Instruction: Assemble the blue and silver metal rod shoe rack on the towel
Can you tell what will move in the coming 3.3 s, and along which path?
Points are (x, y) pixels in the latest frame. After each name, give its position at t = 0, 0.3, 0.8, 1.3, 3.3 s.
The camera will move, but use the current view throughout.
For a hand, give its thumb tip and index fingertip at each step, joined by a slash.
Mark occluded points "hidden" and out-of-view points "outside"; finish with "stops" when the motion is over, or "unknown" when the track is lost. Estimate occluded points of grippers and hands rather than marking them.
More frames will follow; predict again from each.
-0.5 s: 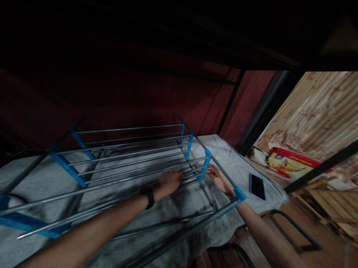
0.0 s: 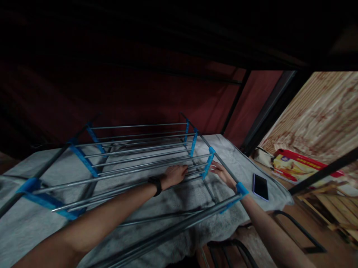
blue and silver metal rod shoe rack: (151, 173) (149, 178) (142, 185) (148, 182) (147, 184)
left hand: (188, 172)/(187, 171) (181, 183)/(186, 169) outside/(14, 205) (47, 222)/(58, 201) (63, 209)/(62, 209)

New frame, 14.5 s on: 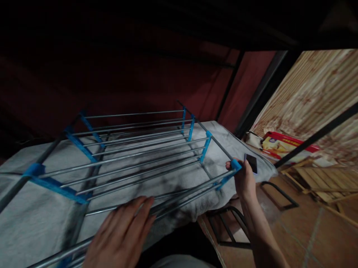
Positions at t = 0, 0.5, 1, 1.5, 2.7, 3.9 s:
left hand: (149, 226)/(163, 208) (173, 202)/(178, 198) (173, 203)/(175, 201) (173, 200)/(176, 193) (173, 200)/(177, 192) (163, 201)/(164, 187)
right hand: (244, 161)/(232, 161) (236, 158)/(228, 157) (238, 158)/(230, 156) (239, 157)/(228, 156) (240, 156)/(228, 156) (241, 155)/(229, 156)

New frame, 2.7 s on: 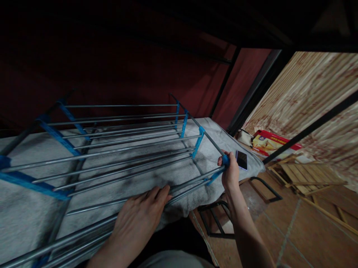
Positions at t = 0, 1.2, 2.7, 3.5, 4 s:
blue and silver metal rod shoe rack: (134, 158) (134, 160) (139, 154) stops
left hand: (163, 198)/(168, 190) (152, 200)/(154, 184) (174, 153)/(174, 153) (175, 150)/(175, 151) (177, 150)/(175, 152)
right hand: (233, 153)/(221, 152) (234, 152)/(221, 153) (195, 147)/(194, 145) (196, 147)/(194, 145) unknown

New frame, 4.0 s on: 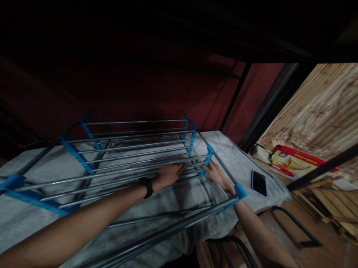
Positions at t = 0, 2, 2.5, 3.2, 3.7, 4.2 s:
left hand: (184, 169)/(182, 170) (176, 177)/(182, 169) (187, 165)/(190, 160) (189, 161)/(188, 160) stops

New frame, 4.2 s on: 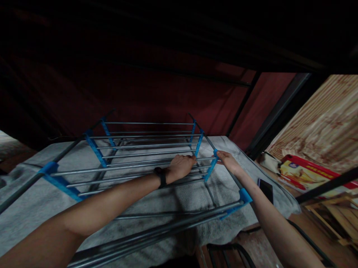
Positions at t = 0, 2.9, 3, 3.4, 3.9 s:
blue and silver metal rod shoe rack: (153, 171) (150, 179) (151, 177) (152, 174) (150, 172)

